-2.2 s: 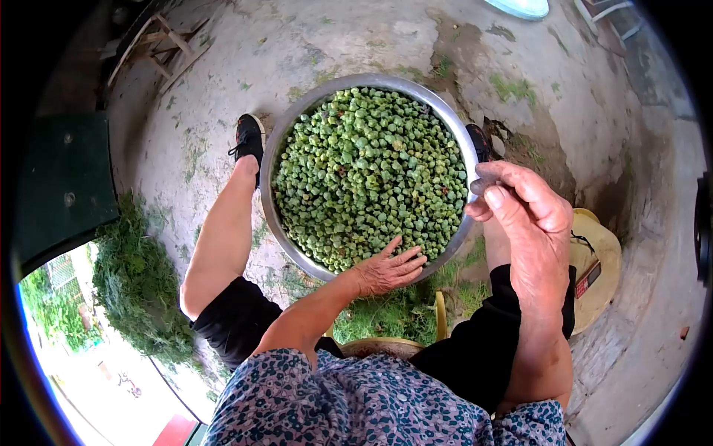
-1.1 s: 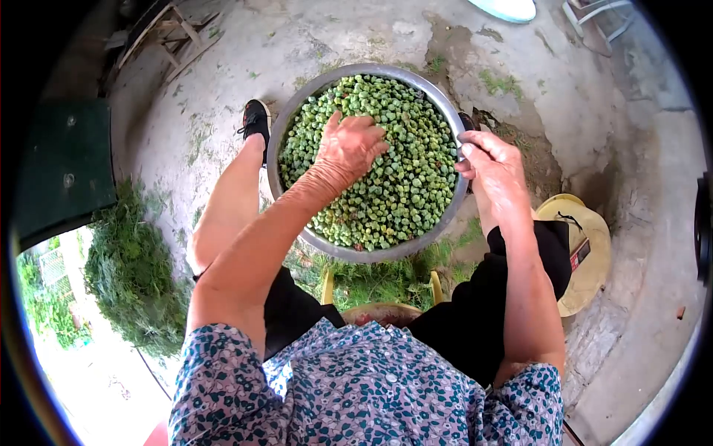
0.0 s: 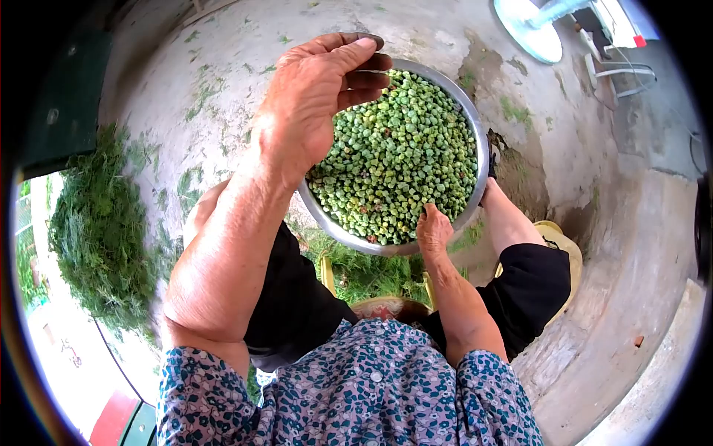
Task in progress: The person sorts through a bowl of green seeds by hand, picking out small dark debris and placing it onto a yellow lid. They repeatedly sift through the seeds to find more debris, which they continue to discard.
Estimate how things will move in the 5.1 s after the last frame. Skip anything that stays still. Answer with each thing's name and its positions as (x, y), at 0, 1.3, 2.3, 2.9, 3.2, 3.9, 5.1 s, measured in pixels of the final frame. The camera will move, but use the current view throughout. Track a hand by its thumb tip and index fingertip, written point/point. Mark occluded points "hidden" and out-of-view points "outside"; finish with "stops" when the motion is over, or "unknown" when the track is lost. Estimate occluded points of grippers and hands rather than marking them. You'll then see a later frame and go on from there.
pile of green seeds: (392, 158) (368, 197) (385, 159) (386, 156) (387, 158) (386, 156) (402, 147)
left hand: (362, 40)/(378, 46) (404, 148)/(416, 126) (349, 54)/(354, 44) (338, 53)/(345, 46) (352, 63)/(359, 54) (303, 32)/(312, 27) (218, 24)/(233, 20)
right hand: (423, 214)/(427, 211) (444, 159)/(439, 155) (410, 197)/(411, 193) (403, 165)/(410, 165) (406, 162)/(405, 162) (419, 180)/(424, 186) (307, 133)/(309, 127)

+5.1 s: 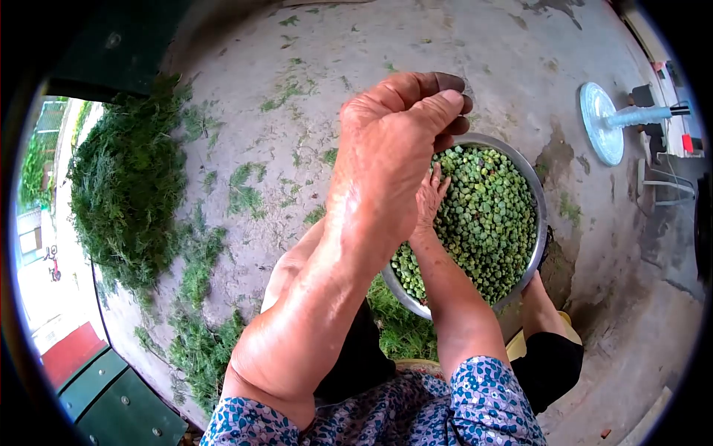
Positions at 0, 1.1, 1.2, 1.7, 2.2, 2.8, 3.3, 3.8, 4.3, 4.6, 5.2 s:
pile of green seeds: (477, 225) (481, 226) (482, 226) (482, 226) (462, 229) (464, 216) (464, 216) (464, 216) (468, 232) (470, 237) (473, 243)
left hand: (456, 93)/(462, 92) (460, 98)/(463, 97) (458, 99)/(464, 97) (464, 101)/(471, 97) (505, 140)/(508, 135) (507, 317)/(510, 304) (477, 358)/(485, 347) (472, 349)/(476, 341) (485, 304)/(488, 295) (472, 292)/(473, 286) (405, 272)/(402, 275)
right hand: (404, 188)/(408, 183) (401, 198)/(407, 189) (404, 199)/(406, 189) (408, 196)/(410, 195) (493, 225)/(491, 223) (511, 315)/(509, 310) (485, 359)/(486, 354) (500, 350)/(498, 345) (486, 334)/(487, 327) (484, 331)/(481, 326) (446, 317)/(446, 308)

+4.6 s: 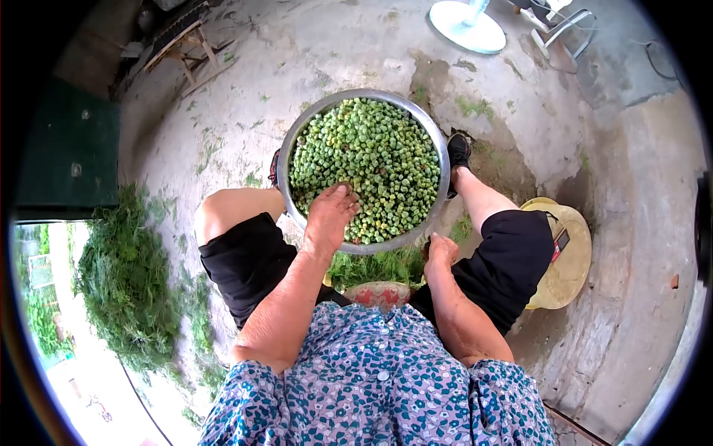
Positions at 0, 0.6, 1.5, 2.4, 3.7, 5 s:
pile of green seeds: (364, 169) (361, 170) (358, 164) (357, 150) (353, 149) (362, 157)
left hand: (340, 187)/(346, 185) (316, 219)/(321, 226) (341, 217)/(325, 210) (346, 174)/(333, 164) (306, 195)/(294, 194) (371, 150)/(350, 136)
right hand: (434, 240)/(430, 238) (379, 242)/(379, 236) (359, 234)/(369, 223) (372, 166)/(376, 157) (424, 119)/(417, 111) (444, 93)/(433, 89)

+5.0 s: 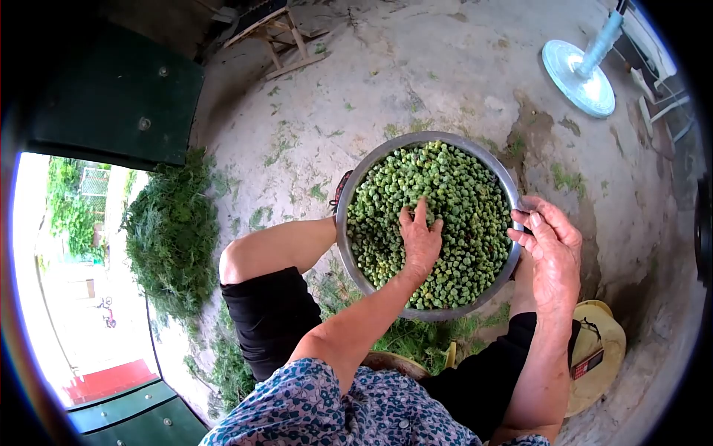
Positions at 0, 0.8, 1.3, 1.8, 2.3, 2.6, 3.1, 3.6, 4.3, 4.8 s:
left hand: (439, 222)/(422, 198) (389, 165)/(387, 164) (398, 167)/(393, 166) (446, 242)/(450, 237) (314, 308)/(312, 293) (213, 329)/(213, 320) (279, 377)/(281, 369) (278, 376)/(279, 368) (226, 309)/(220, 292) (283, 128)/(290, 118)
right hand: (537, 214)/(527, 199) (531, 217)/(520, 205) (526, 218)/(517, 205) (458, 246)/(460, 225) (469, 266)/(474, 241) (481, 259)/(481, 242) (493, 267)/(494, 253) (482, 276)/(486, 262) (453, 298)/(452, 284) (373, 284)/(374, 285)

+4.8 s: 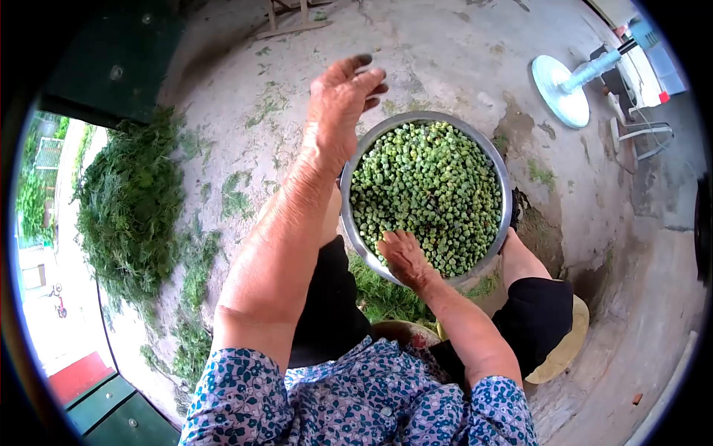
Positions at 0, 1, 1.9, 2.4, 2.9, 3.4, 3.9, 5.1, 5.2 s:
left hand: (378, 69)/(374, 62) (373, 51)/(373, 52) (351, 40)/(357, 44) (411, 116)/(412, 106) (457, 126)/(457, 124) (465, 158)/(477, 151) (454, 136)/(462, 128) (449, 112)/(452, 106) (444, 107)/(446, 100)
right hand: (387, 251)/(387, 252) (421, 222)/(413, 216) (368, 170)/(366, 167) (430, 135)/(429, 130) (471, 139)/(469, 136) (393, 261)/(391, 260) (375, 252)/(374, 248) (427, 215)/(420, 207) (432, 212)/(424, 202)

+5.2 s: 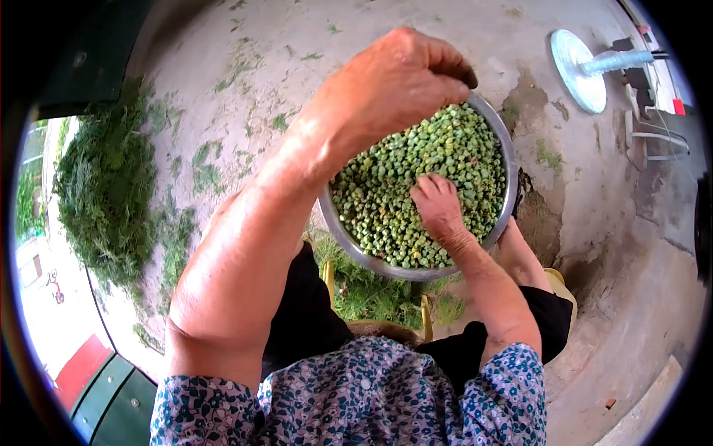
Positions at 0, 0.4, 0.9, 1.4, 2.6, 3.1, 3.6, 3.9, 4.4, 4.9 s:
pile of green seeds: (419, 185) (412, 185) (421, 184) (392, 220) (392, 220) (392, 220) (392, 220) (402, 205) (420, 202) (409, 203)
left hand: (460, 93)/(463, 79) (437, 81)/(446, 64) (446, 83)/(448, 71) (434, 161)/(433, 152) (439, 161)/(459, 153) (449, 153)/(460, 140) (443, 148)/(455, 128) (437, 134)/(450, 115) stops
right hand: (425, 201)/(416, 189) (421, 200)/(418, 186) (390, 198)/(388, 190) (439, 183)/(437, 173) (392, 258)/(391, 253) (346, 273)/(341, 269) (391, 232)/(387, 232) (362, 222)/(357, 205) (365, 245)/(359, 229) (408, 231)/(401, 221)

